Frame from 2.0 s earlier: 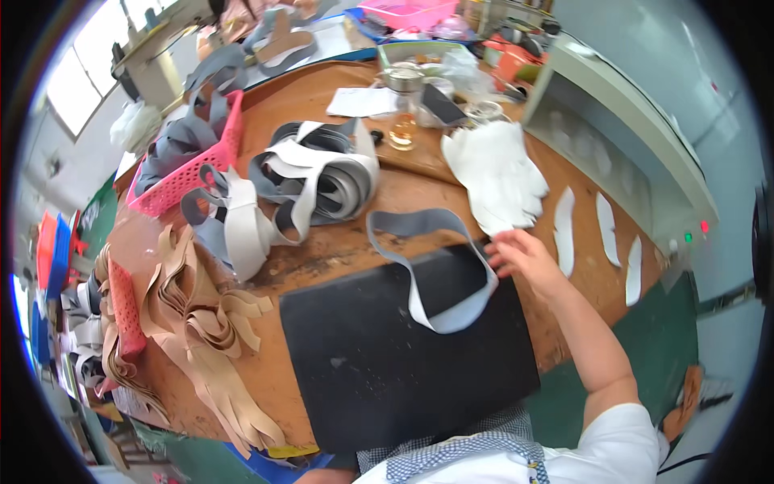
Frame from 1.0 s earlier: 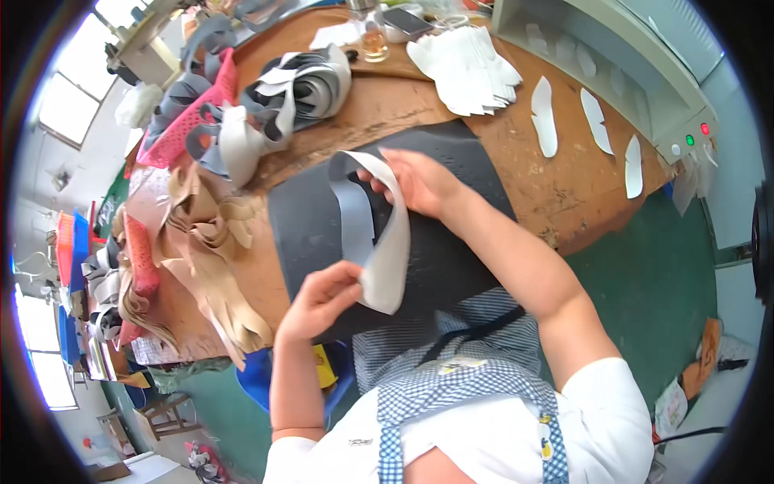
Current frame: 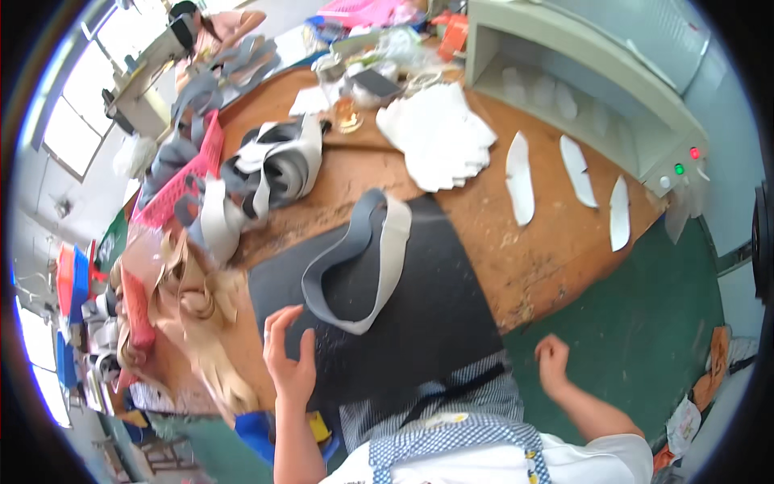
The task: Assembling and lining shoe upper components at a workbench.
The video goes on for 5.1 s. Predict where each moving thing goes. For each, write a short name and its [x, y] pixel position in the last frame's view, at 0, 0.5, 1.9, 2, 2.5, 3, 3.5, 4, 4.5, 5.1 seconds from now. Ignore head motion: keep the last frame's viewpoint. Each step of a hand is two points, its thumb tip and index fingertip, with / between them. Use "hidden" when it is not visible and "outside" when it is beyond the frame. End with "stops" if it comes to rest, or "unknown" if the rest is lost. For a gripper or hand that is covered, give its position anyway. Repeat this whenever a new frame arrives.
left hand: [309, 335]/[303, 312] [316, 335]/[312, 333] [386, 378]/[386, 372] [374, 381]/[375, 380] [369, 385]/[370, 382] [372, 379]/[375, 376] [383, 380]/[385, 374] [462, 362]/[465, 358] [716, 195]/[726, 369] [478, 320]/[480, 307]
right hand: [543, 347]/[536, 355] [481, 355]/[476, 356] [531, 420]/[528, 419] [532, 417]/[526, 415] [538, 433]/[530, 430] [538, 425]/[534, 426] [543, 415]/[544, 417] [608, 213]/[609, 224] [628, 152]/[627, 154] [634, 147]/[633, 145]

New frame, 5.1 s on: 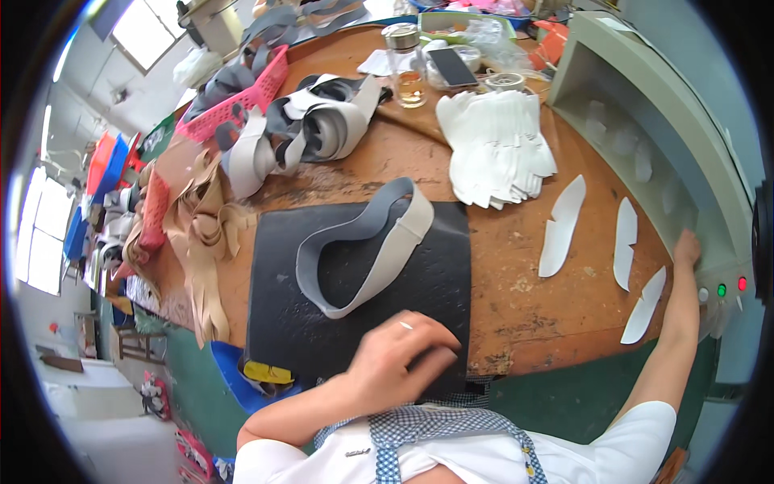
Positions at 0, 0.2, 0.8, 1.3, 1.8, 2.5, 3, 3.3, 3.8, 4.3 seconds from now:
grey looped shoe upper: [365, 249] [365, 249] [365, 249] [365, 249] [374, 248] [393, 233] [389, 232] [387, 231] [390, 220] [391, 214]
white notched lining piece: [691, 223] [692, 217] [518, 430] [353, 380] [407, 339] [392, 316] [382, 305] [380, 306] [380, 295] [379, 286]
left hand: [444, 355]/[450, 344] [310, 303]/[305, 289] [406, 312]/[390, 228] [395, 359]/[402, 345] [362, 316]/[359, 299] [382, 284]/[396, 272] unknown
right hand: [685, 236]/[685, 234] [693, 227]/[692, 227] [596, 264]/[590, 260] [427, 374]/[421, 340] [441, 329]/[435, 311] [419, 299]/[426, 275] [407, 295]/[414, 270] [406, 294]/[411, 271] [401, 284]/[402, 281] [392, 290]/[393, 280]

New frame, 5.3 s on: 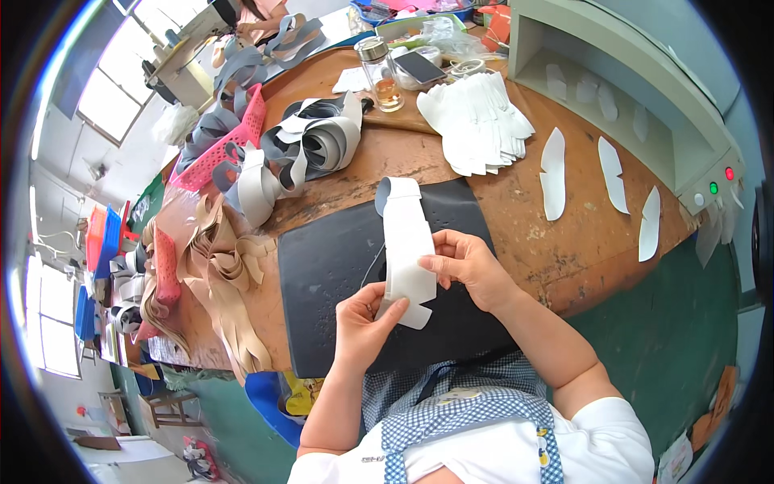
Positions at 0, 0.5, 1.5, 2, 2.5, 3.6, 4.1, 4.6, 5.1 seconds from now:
grey looped shoe upper: [397, 206] [397, 218] [386, 234] [338, 190] [375, 232] [385, 226] [382, 226] [380, 226] [377, 235]
white notched lining piece: [410, 258] [413, 277] [402, 296] [504, 282] [466, 262] [435, 270] [432, 260] [429, 261] [414, 268]
left hand: [405, 302]/[400, 285] [417, 302]/[409, 281] [378, 292]/[392, 290] [293, 177]/[299, 161] [328, 299]/[296, 282] [403, 269]/[412, 255] [404, 271]/[413, 257] [402, 275]/[412, 264] [402, 296]/[403, 281]
right hand: [423, 262]/[422, 253] [419, 266]/[424, 257] [414, 301]/[411, 288] [542, 267]/[537, 265] [474, 263]/[470, 235] [434, 267]/[440, 247] [433, 264]/[437, 246] [429, 267]/[433, 247] [415, 253]/[418, 230]

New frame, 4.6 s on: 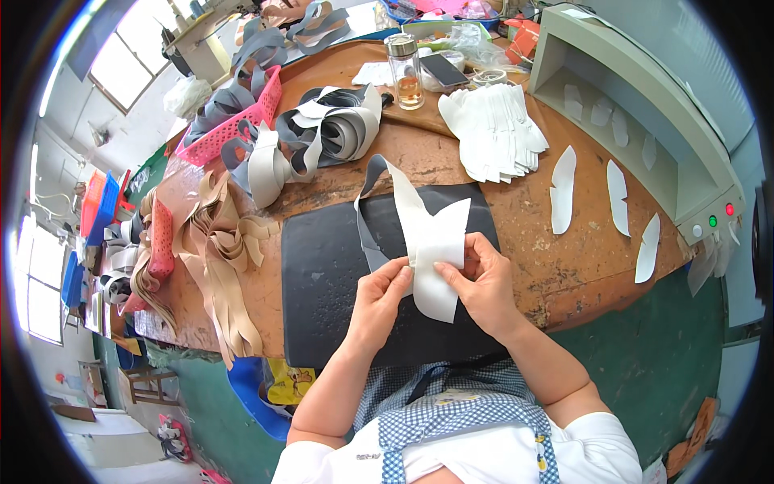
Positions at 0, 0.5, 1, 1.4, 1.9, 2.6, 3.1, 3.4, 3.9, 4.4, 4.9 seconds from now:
grey looped shoe upper: [393, 220] [389, 230] [383, 228] [374, 231] [371, 230] [380, 236] [365, 235] [278, 179] [387, 258] [374, 264] [372, 263]
white notched lining piece: [440, 260] [424, 265] [416, 269] [408, 278] [400, 279] [428, 279] [502, 270] [474, 264] [475, 250] [436, 265] [433, 264]
left hand: [412, 271]/[421, 262] [410, 292]/[411, 278] [408, 296]/[408, 277] [408, 296]/[409, 282] [398, 302]/[397, 277] [407, 292]/[415, 291] [334, 221]/[349, 226] [231, 163]/[248, 146] [410, 273]/[419, 263] [409, 285]/[421, 271] [407, 283]/[419, 271]
right hand: [439, 266]/[445, 247] [429, 250]/[433, 228] [417, 255]/[423, 233] [412, 260]/[419, 238] [400, 263]/[410, 236] [432, 264]/[434, 261] [525, 240]/[520, 232] [476, 253]/[471, 236] [480, 265]/[485, 250] [433, 279]/[447, 259] [432, 277]/[445, 258]

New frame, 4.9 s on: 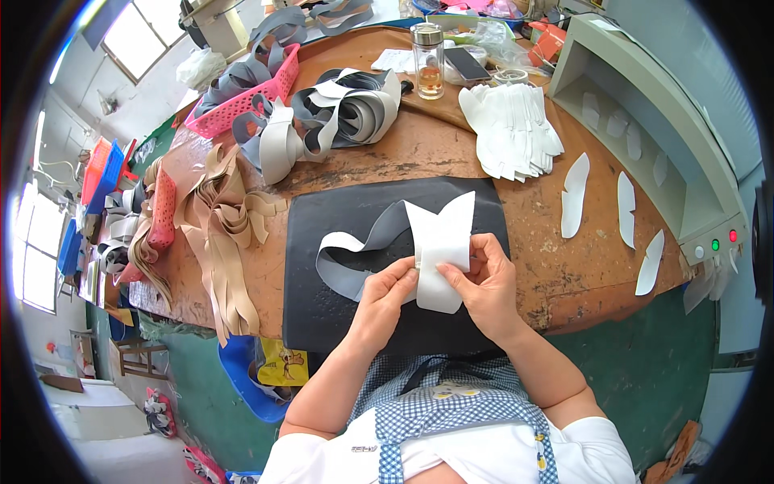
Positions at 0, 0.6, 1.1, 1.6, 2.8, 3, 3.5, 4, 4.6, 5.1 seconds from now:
grey looped shoe upper: [381, 248] [375, 250] [371, 252] [373, 255] [363, 261] [368, 259] [362, 261] [362, 260] [391, 244] [433, 198]
white notched lining piece: [444, 254] [421, 256] [416, 259] [428, 278] [411, 265] [413, 262] [410, 274] [407, 277] [405, 271] [429, 245]
left hand: [416, 271]/[429, 260] [404, 282]/[408, 271] [401, 285]/[406, 275] [393, 274]/[409, 274] [403, 293]/[406, 282] [400, 293]/[401, 280] [408, 292]/[409, 283] [413, 299]/[409, 278] [388, 291]/[388, 278] [413, 281]/[394, 267]
right hand: [442, 267]/[457, 250] [425, 251]/[432, 236] [421, 247]/[431, 234] [426, 294]/[424, 277] [414, 269]/[415, 258] [414, 260]/[417, 250] [412, 265]/[416, 260] [413, 257]/[420, 250] [468, 214]/[477, 200] [438, 278]/[433, 251]

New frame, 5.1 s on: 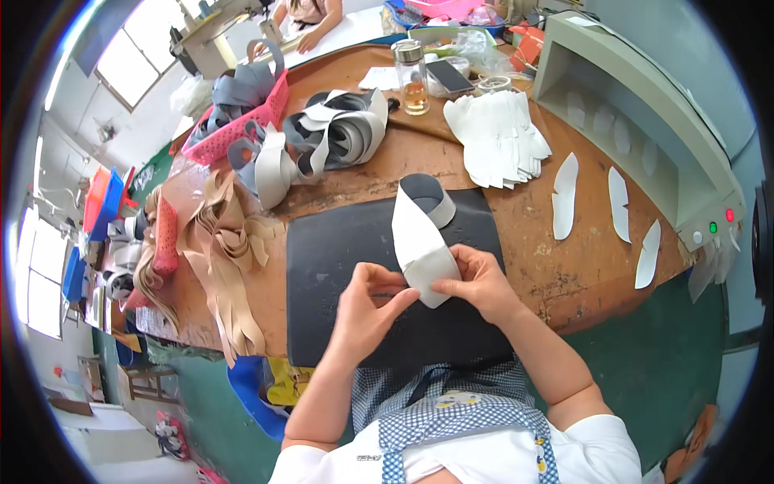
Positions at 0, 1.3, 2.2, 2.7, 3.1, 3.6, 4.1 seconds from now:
grey looped shoe upper: [426, 212] [438, 232] [409, 237] [424, 224] stops
white notched lining piece: [424, 257] [439, 296] [423, 302] [421, 282] [424, 278] [427, 279] [434, 286]
left hand: [412, 291]/[393, 280] [422, 289]/[417, 283] [411, 299]/[405, 289] [412, 279]/[410, 268] [415, 277]/[413, 276] [423, 278]/[414, 283] [424, 274]/[414, 272]
right hand: [435, 288]/[430, 262] [444, 269]/[430, 268] [445, 297]/[433, 280] [437, 312]/[434, 281] [441, 310]/[437, 281] [441, 282]/[442, 289] [448, 291]/[452, 294]

